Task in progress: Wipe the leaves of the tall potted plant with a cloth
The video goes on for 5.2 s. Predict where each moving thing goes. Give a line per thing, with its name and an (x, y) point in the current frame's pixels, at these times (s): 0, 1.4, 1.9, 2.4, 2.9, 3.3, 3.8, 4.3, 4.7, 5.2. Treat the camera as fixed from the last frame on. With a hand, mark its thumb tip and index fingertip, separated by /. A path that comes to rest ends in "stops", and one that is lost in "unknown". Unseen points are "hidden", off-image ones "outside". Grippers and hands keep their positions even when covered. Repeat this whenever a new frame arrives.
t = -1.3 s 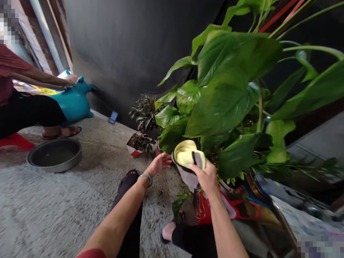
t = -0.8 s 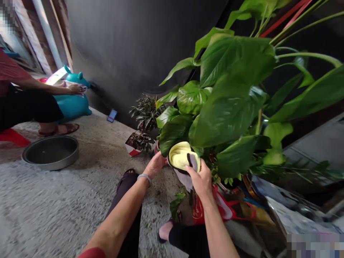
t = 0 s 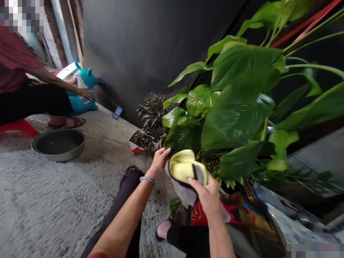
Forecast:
yellow and grey cloth: (185, 174) (201, 151) (281, 163) (264, 160) (190, 172) (194, 182) (194, 201) (225, 225) (229, 220) (211, 204)
left hand: (172, 149)/(172, 150) (173, 151)/(172, 153) (172, 151)/(171, 152) (174, 154)/(173, 154) (177, 158)/(176, 159) (184, 173)/(186, 175) (191, 187)/(193, 189) (232, 243)/(220, 214) (236, 236)/(226, 205) (207, 199)/(201, 182)
right hand: (190, 174)/(193, 168) (197, 161)/(202, 158) (253, 168)/(262, 166) (243, 163)/(256, 160) (192, 174)/(194, 171) (193, 188)/(194, 183) (188, 219)/(194, 205) (227, 232)/(224, 217) (240, 216)/(231, 205) (227, 208)/(226, 207)

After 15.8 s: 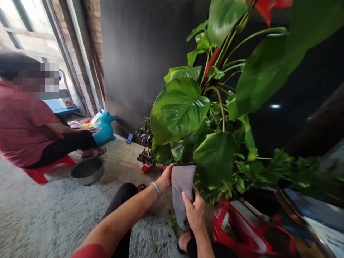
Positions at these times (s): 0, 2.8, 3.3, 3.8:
yellow and grey cloth: (183, 190) (184, 188) (180, 189) (176, 190)
left hand: (177, 164)/(181, 164) (164, 170)/(164, 169) (163, 170)/(163, 170) (163, 172)/(163, 172)
right hand: (187, 190)/(188, 184) (194, 187)/(197, 179) (189, 186)/(190, 179) (183, 187)/(184, 181)

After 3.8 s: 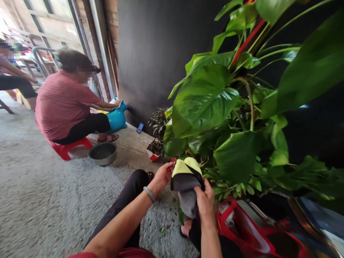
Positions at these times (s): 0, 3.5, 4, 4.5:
yellow and grey cloth: (187, 183) (261, 189) (273, 185) (283, 184)
left hand: (173, 164)/(173, 164) (225, 173)/(229, 169) (224, 178)/(228, 169) (221, 177)/(222, 167)
right hand: (195, 181)/(195, 175) (257, 194)/(256, 190) (266, 191)/(268, 189) (270, 190)/(271, 192)

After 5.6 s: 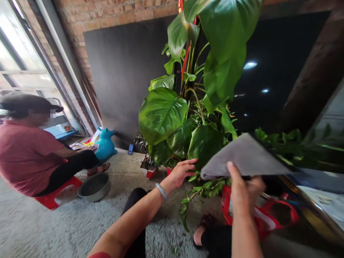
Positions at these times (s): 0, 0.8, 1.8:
yellow and grey cloth: (242, 159) (182, 183) (208, 159)
left hand: (196, 167)/(197, 160) (188, 193)/(187, 195) (203, 172)/(204, 157)
right hand: (219, 166)/(224, 164) (183, 203)/(181, 198) (217, 171)/(214, 172)

